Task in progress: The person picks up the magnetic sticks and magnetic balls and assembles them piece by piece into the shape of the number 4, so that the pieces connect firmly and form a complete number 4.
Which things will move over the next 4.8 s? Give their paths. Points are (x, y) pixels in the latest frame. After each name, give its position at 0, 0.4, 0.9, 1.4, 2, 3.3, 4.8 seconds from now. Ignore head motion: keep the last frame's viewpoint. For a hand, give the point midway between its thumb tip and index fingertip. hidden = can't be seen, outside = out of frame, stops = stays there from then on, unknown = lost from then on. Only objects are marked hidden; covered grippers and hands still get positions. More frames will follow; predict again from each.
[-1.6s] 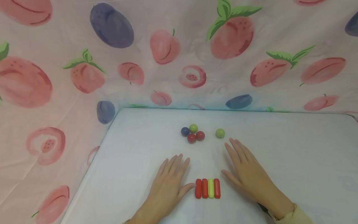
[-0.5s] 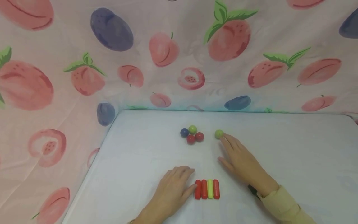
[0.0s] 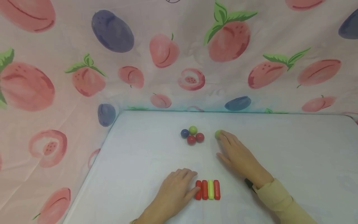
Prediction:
green magnetic ball: (218, 134) (218, 134) (218, 134) (218, 134) (219, 134) (219, 136) (220, 143)
red magnetic stick: (199, 190) (199, 190) (199, 190) (199, 189) (199, 190) (196, 190) (194, 173)
left hand: (199, 182) (199, 185) (200, 189) (200, 190) (200, 191) (199, 192) (197, 174)
right hand: (218, 145) (217, 142) (217, 141) (219, 139) (220, 138) (219, 136) (220, 144)

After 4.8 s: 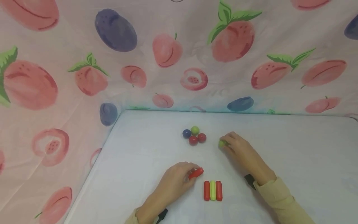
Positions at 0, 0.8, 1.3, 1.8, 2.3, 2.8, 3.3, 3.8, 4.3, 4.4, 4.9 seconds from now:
green magnetic ball: (222, 144) (218, 150) (215, 154) (212, 157) (212, 158) (213, 159) (213, 159) (217, 159) (219, 159) (220, 158) (223, 158)
red magnetic stick: (196, 174) (197, 167) (198, 165) (202, 164) (201, 163) (202, 163) (203, 162) (205, 161) (207, 160) (209, 160) (212, 160)
left hand: (199, 174) (199, 168) (200, 166) (203, 165) (203, 164) (203, 164) (203, 163) (200, 161) (195, 158) (194, 158) (193, 153)
right hand: (223, 144) (218, 152) (215, 156) (212, 159) (212, 160) (212, 161) (213, 161) (216, 160) (218, 159) (219, 159) (222, 159)

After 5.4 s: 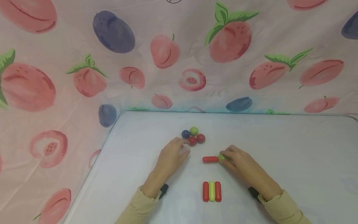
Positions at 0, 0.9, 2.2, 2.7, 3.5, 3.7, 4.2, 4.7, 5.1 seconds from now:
red magnetic ball: (192, 141) (192, 141) (192, 143) (192, 146) (194, 153) (195, 155) (197, 157) stops
left hand: (190, 147) (193, 142) (195, 143) (195, 146) (197, 154) (197, 156) (200, 158) stops

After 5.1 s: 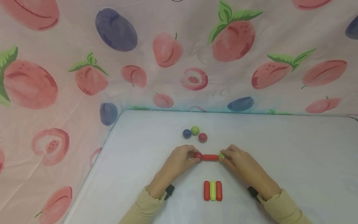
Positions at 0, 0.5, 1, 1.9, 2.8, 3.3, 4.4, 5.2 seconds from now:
green magnetic ball: (222, 157) (223, 158) (223, 158) (224, 159) (223, 159) (223, 159) (224, 160) (224, 164)
red magnetic stick: (219, 191) (219, 191) (219, 191) (219, 191) (219, 191) (219, 191) (218, 180) (213, 170)
right hand: (221, 158) (221, 159) (222, 166) (218, 186) (217, 193) (217, 193) (216, 181) (212, 171)

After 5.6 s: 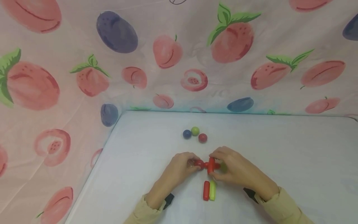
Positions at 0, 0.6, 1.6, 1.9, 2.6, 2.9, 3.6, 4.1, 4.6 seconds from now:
red magnetic stick: (211, 166) (209, 161) (205, 156) (203, 155) (201, 155) stops
right hand: (210, 167) (209, 163) (204, 156) (203, 155) (202, 156) (202, 156) (201, 156) (202, 157) (204, 160)

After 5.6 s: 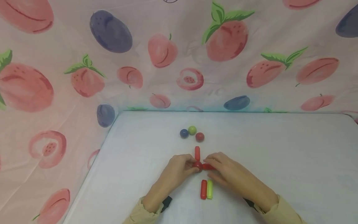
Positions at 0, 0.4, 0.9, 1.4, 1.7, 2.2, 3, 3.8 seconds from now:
yellow-green magnetic stick: (210, 190) (210, 190) (210, 190) (210, 190) (210, 190) (210, 190) (210, 183) (216, 174)
right hand: (207, 171) (208, 176) (210, 182) (209, 190) (209, 193) (209, 192) (210, 185) (214, 175)

